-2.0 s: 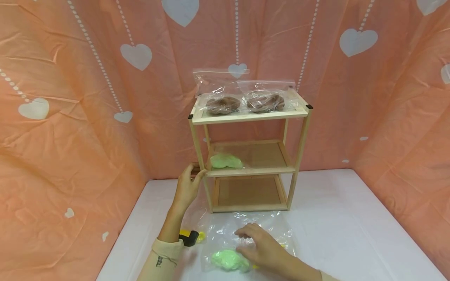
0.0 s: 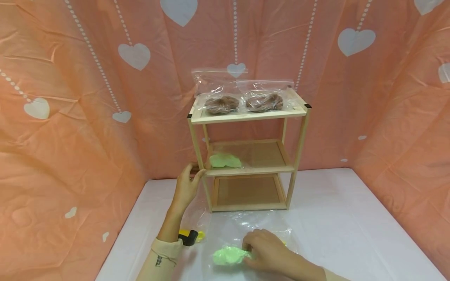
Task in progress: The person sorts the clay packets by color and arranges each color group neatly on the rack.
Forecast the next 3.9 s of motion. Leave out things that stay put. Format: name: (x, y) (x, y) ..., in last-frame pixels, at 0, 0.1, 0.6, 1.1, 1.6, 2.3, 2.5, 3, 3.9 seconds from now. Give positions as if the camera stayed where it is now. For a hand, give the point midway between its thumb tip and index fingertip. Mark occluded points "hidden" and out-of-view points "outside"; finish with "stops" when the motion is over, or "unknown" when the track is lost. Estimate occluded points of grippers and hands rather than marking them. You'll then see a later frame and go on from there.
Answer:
green clay packet: (231, 255) (231, 252) (236, 242) (251, 229) (265, 210) (283, 178) (284, 168) (280, 154) (275, 145)
right hand: (242, 259) (242, 256) (248, 244) (264, 229) (278, 211) (301, 179) (302, 170) (296, 155) (288, 149)

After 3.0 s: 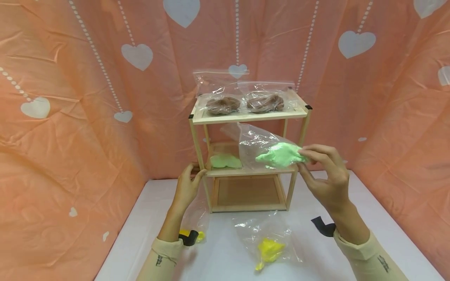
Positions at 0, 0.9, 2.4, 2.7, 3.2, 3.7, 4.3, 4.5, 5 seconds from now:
green clay packet: (281, 155) (275, 146) (262, 160) stops
right hand: (297, 156) (288, 150) (275, 164) (275, 165) (278, 178) (276, 206) (275, 237) (276, 243) (275, 250)

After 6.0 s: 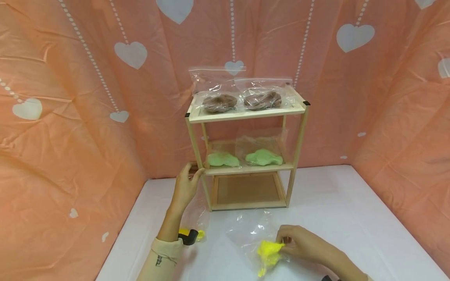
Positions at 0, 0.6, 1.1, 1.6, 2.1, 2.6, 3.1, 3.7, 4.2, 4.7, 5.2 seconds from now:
yellow clay packet: (269, 252) (268, 246) (266, 237) (263, 218) (255, 205) (249, 199) (241, 195) (233, 192) (229, 193) (227, 195) (227, 196)
right hand: (275, 251) (276, 245) (275, 236) (272, 221) (264, 210) (257, 204) (248, 202) (239, 197) (235, 195) stops

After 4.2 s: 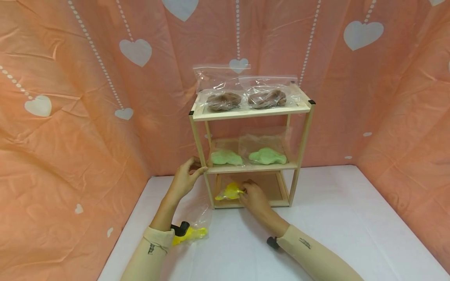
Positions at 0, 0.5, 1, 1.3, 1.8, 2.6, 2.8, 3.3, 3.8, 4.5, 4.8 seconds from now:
right hand: (238, 194) (235, 194) (235, 195) (235, 194) (237, 196) (247, 195) (251, 194) (272, 182) (290, 170) (302, 156) (299, 151)

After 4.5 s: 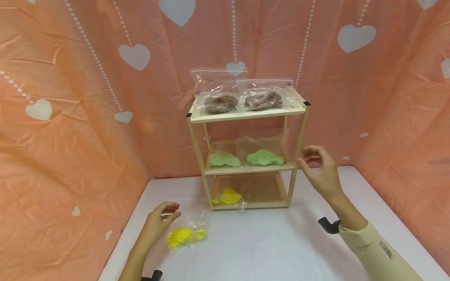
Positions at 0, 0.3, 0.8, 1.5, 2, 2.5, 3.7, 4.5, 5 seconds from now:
yellow clay packet: (185, 236) (185, 236) (186, 234) (187, 235) (187, 237) (188, 244) (214, 239) (241, 217) (250, 206)
left hand: (177, 210) (173, 222) (175, 234) (176, 236) (177, 237) (176, 244) (203, 233) (228, 213) (235, 207)

